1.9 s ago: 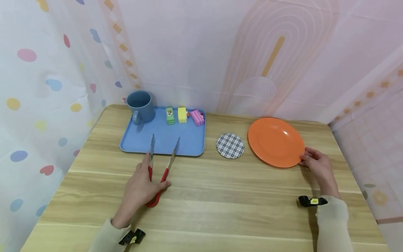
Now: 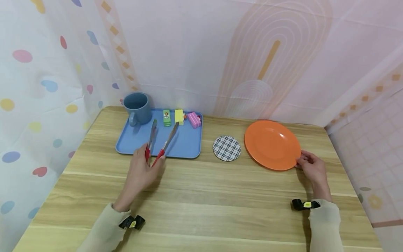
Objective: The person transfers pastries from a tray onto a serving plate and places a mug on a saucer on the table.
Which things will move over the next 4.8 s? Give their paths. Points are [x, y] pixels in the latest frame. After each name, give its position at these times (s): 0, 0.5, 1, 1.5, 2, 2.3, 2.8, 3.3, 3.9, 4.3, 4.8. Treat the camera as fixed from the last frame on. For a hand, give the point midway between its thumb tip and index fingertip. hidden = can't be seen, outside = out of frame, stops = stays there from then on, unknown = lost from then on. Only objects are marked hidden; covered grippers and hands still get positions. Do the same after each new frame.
red-handled metal tongs: [159, 146] [158, 139] [158, 135] stops
left hand: [149, 151] [148, 145] [146, 140] stops

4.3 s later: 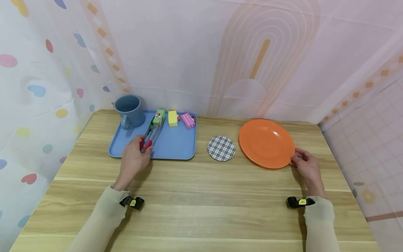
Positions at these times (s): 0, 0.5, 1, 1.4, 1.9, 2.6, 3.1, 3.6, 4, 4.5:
red-handled metal tongs: [150, 135] [151, 135] [155, 134] [159, 135] [165, 136] [171, 136] [175, 137] [180, 138] [184, 138] [188, 138]
small green carton: [159, 118] [160, 117] [164, 116] [170, 117] [176, 117] [183, 118] [187, 119] [192, 120] [197, 122] [202, 122]
left hand: [140, 141] [141, 142] [144, 142] [148, 143] [154, 144] [159, 144] [163, 144] [168, 145] [171, 146] [177, 146]

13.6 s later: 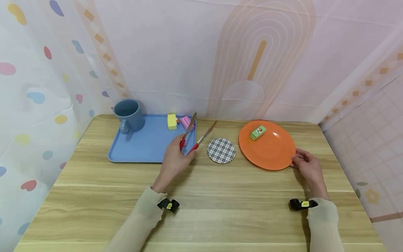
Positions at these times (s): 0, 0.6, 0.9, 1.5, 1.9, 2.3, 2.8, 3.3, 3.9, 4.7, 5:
red-handled metal tongs: [194, 137] [184, 135] [179, 134] [170, 133] [167, 132] stops
left hand: [183, 142] [173, 142] [169, 142] [161, 139] [156, 138] stops

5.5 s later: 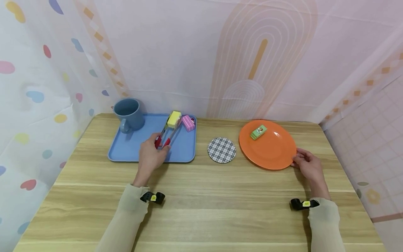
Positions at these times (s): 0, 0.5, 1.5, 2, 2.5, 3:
red-handled metal tongs: [167, 134] [169, 134] [181, 136] [185, 137] [192, 138] [203, 139]
small yellow carton: [174, 120] [177, 119] [190, 119] [195, 120] [204, 123] [215, 124]
left hand: [158, 139] [160, 139] [170, 141] [175, 142] [182, 144] [191, 145]

